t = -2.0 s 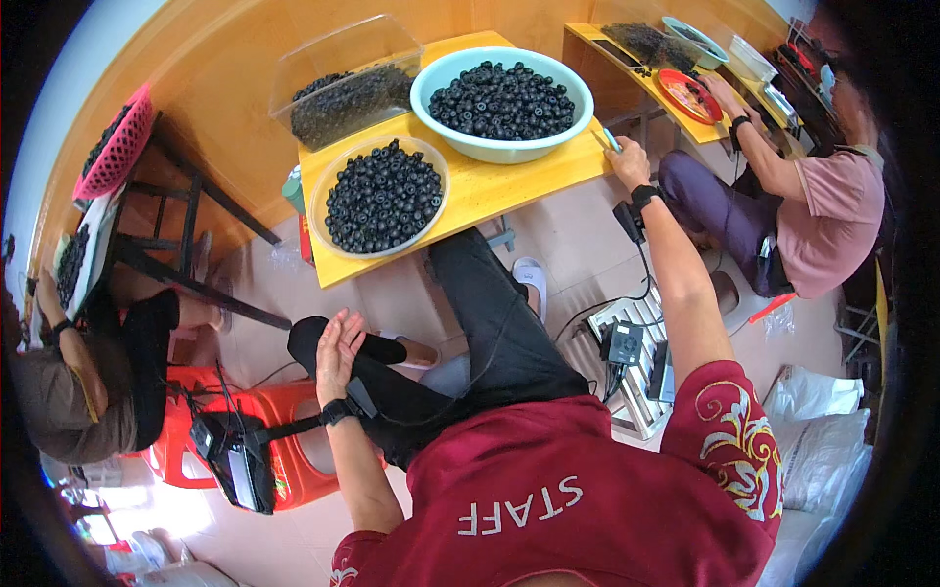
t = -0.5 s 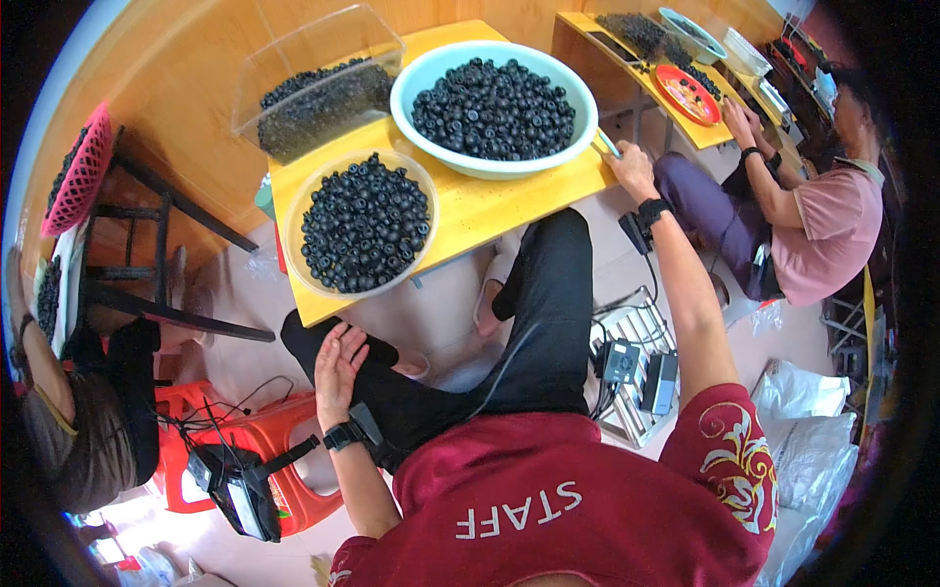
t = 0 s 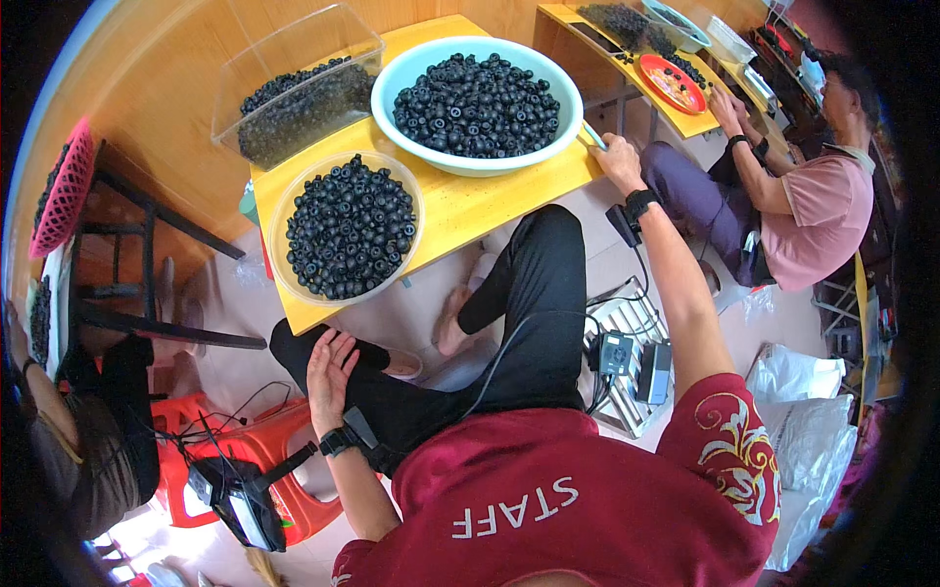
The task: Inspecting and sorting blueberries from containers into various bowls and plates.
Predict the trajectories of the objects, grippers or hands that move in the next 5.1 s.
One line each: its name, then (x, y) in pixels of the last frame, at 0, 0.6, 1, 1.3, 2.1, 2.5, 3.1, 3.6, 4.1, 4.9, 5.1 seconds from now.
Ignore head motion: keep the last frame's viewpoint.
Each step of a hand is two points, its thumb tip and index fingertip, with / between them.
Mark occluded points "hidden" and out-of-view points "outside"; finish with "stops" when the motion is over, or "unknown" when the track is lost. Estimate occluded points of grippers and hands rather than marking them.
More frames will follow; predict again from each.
teal utility knife: (595, 136) (590, 132) (582, 131) (574, 128) (563, 124) (572, 129) (573, 130) (573, 129) (575, 130) stops
left hand: (324, 346)/(333, 331) (252, 291)/(268, 278) (270, 274)/(278, 269) (262, 270)/(274, 268) (261, 264)/(268, 267) (266, 269)/(273, 271) (271, 274)/(281, 278) (271, 273)/(281, 278) (275, 273)/(283, 274) stops
right hand: (593, 149)/(600, 145) (590, 145)/(597, 143) (586, 144)/(588, 139) (579, 141)/(581, 136) (570, 137)/(571, 134) (575, 140)/(579, 136) (579, 141)/(583, 136) stops

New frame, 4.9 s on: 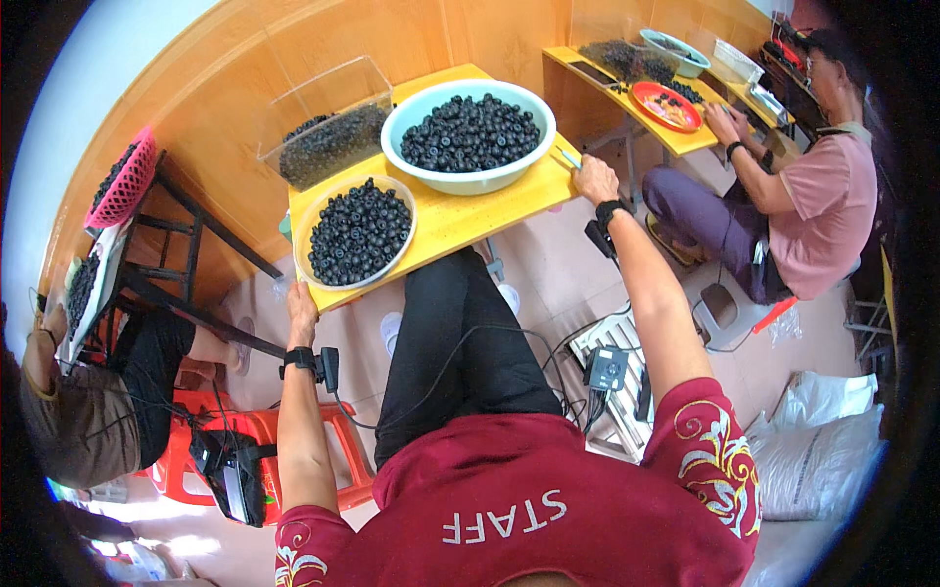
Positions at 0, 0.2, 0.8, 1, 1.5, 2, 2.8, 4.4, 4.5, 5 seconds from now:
teal utility knife: (571, 160) (576, 162) (576, 165) (580, 168) (575, 164) (581, 166) (587, 168) (593, 157) stops
left hand: (301, 279)/(310, 285) (306, 279)/(313, 285) (302, 283)/(312, 287) (305, 282)/(314, 285) (304, 282)/(311, 283) (306, 278)/(314, 279) (312, 282)/(322, 284) (691, 373)/(699, 348) (704, 377)/(718, 333) (712, 361)/(710, 280)
right hand: (580, 167)/(583, 164) (582, 169)/(586, 168) (576, 174)/(583, 170) (578, 176)/(586, 172) (576, 174)/(586, 168) (578, 174)/(588, 170) (584, 177)/(594, 176) (601, 166)/(606, 172) stops

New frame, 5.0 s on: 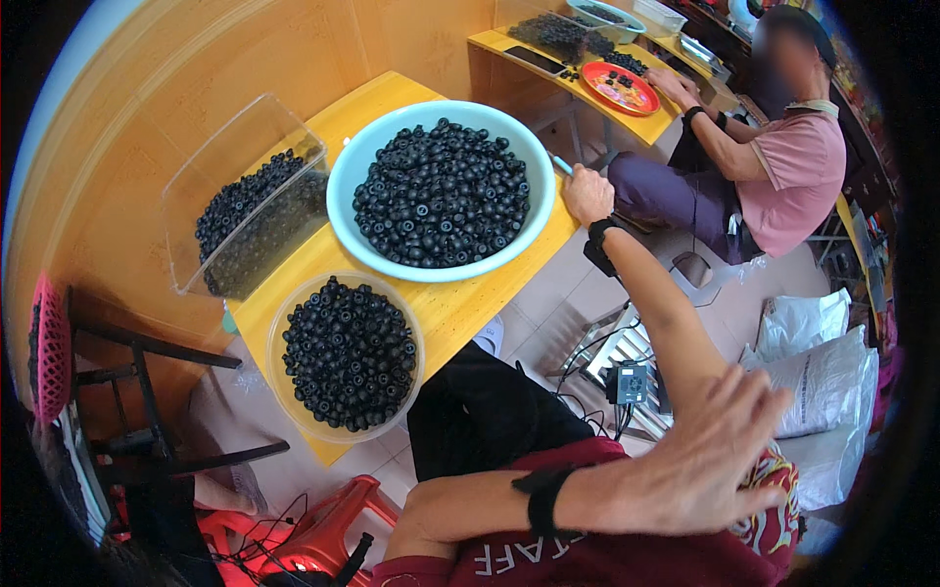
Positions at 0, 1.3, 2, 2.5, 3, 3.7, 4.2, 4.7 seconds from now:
teal utility knife: (562, 166) (571, 166) (574, 165) (581, 168) (624, 145) (824, 339) hidden hidden
left hand: (771, 465)/(775, 414) (678, 447)/(705, 425) (626, 386)/(624, 391) (289, 393)/(292, 382) (177, 463)/(163, 442) (147, 472)/(126, 450) (100, 492)/(78, 472) (114, 442)/(90, 419)
right hand: (571, 176)/(578, 179) (570, 174)/(581, 176) (571, 174)/(582, 177) (578, 174)/(587, 179) (608, 141)/(609, 140) (777, 215)/(542, 381) unknown

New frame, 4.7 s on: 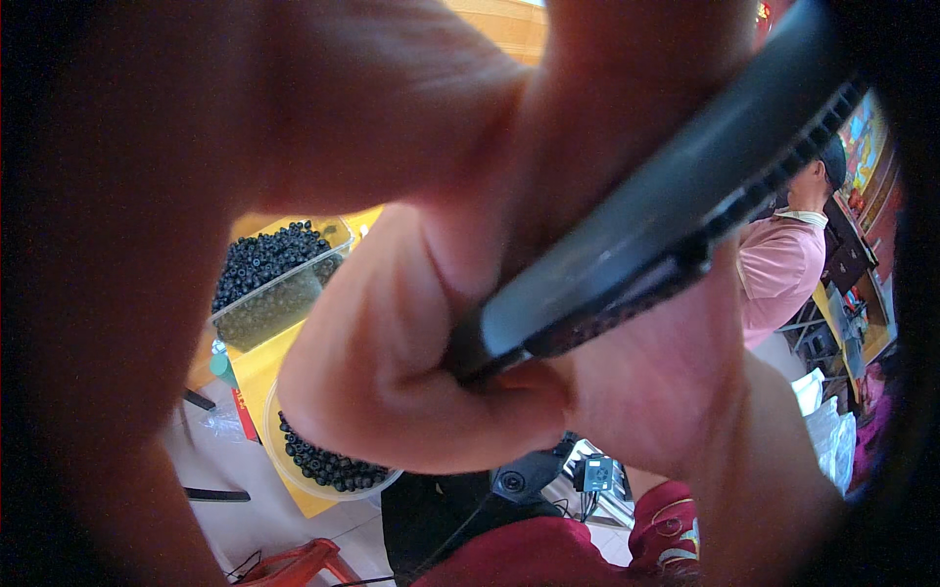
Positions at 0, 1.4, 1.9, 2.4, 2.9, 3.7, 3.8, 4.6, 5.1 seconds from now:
teal utility knife: (661, 227) (642, 298) (617, 405) (481, 385) (464, 421) (405, 409) (404, 411) (401, 437) (401, 438)
single blueberry: hidden hidden hidden hidden hidden (345, 429) (347, 429) (370, 429) (372, 434)
left hand: (117, 446)/(94, 415) (157, 504)/(120, 467) (150, 568)/(105, 533) (235, 478)/(225, 453) (326, 414)/(325, 404) (340, 434)/(339, 417) (345, 434)/(342, 416) (363, 435)/(361, 421) (362, 440)/(363, 428)
right hand: (538, 123)/(435, 211) (660, 328)/(480, 241) (691, 483)/(385, 282) (450, 412)/(440, 395) (445, 445)/(437, 437) (422, 419)/(411, 403) (424, 418)/(412, 403) (421, 441)/(403, 425) (421, 443)/(401, 426)

